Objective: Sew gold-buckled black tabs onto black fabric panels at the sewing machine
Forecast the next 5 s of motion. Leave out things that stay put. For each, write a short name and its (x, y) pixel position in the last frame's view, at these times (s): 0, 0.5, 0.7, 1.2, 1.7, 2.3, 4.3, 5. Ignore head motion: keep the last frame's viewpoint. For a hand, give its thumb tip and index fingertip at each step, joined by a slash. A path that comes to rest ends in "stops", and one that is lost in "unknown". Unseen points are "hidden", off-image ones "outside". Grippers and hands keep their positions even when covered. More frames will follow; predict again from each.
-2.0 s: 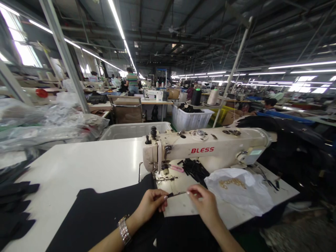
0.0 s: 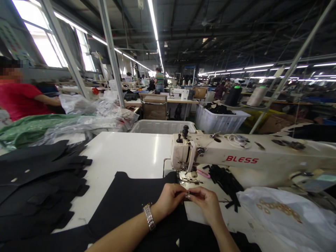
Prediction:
black fabric panel: (147, 225) (147, 225) (147, 225) (147, 225) (147, 225) (147, 225) (152, 220) (154, 216)
small black tab: (187, 193) (188, 194) (188, 197) (188, 200) (188, 195) (188, 194) (177, 178) (175, 176)
left hand: (188, 193)/(189, 197) (189, 194)/(189, 199) (189, 195)/(190, 202) (189, 204)/(186, 201) (188, 196)/(181, 194) (187, 195)/(179, 185) (178, 185)/(176, 187) (174, 185)/(176, 184)
right hand: (188, 196)/(189, 192) (190, 194)/(191, 192) (191, 195)/(191, 195) (187, 199)/(191, 203) (189, 194)/(187, 198) (190, 195)/(188, 196) unknown

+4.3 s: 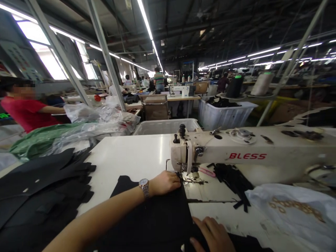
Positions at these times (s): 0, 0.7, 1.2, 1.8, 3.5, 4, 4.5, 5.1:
black fabric panel: (152, 228) (157, 218) (161, 214) (161, 213) (166, 200) (158, 201) (128, 232) outside
small black tab: (180, 179) (177, 178) (180, 175) (181, 175) (180, 174) (175, 175) (166, 176) (162, 189)
left hand: (180, 187)/(178, 189) (176, 187)/(179, 186) (178, 179)/(179, 179) (177, 180)/(180, 179) (176, 178)/(181, 179) (170, 180)/(175, 180) (161, 183)/(165, 181) (100, 216)/(108, 209)

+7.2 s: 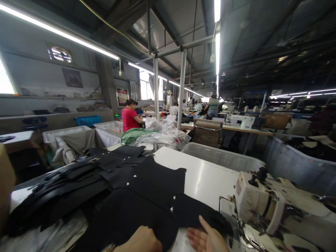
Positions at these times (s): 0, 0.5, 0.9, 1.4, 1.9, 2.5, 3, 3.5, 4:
black fabric panel: (135, 200) (156, 200) (201, 200) stops

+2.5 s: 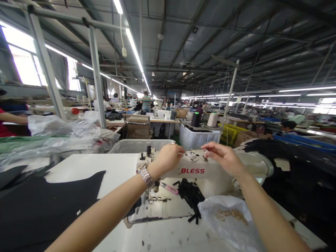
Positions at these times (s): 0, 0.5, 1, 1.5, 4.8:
pink thread snips: (171, 189) (171, 189) (171, 189) (171, 189) (191, 221)
metal bobbin with white thread: (205, 151) (212, 174) (210, 176) (212, 177) hidden
left hand: (181, 154)/(185, 153) (190, 154)/(190, 157) (192, 157)/(188, 154) (189, 154)/(190, 154) unknown
right hand: (205, 152)/(201, 150) (213, 174)/(209, 169) (211, 179)/(209, 173) (214, 179)/(210, 173) (190, 214)/(180, 225)

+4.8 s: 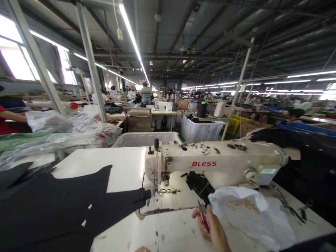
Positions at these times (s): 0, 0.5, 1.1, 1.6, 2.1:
pink thread snips: (204, 215) (189, 241) outside hidden hidden
right hand: (204, 208)/(194, 218) (190, 236)/outside outside outside outside

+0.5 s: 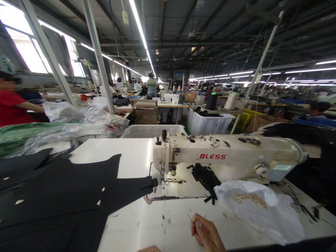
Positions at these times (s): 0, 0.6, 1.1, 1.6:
pink thread snips: (195, 225) outside hidden hidden
right hand: (196, 221)/(194, 236) outside outside outside

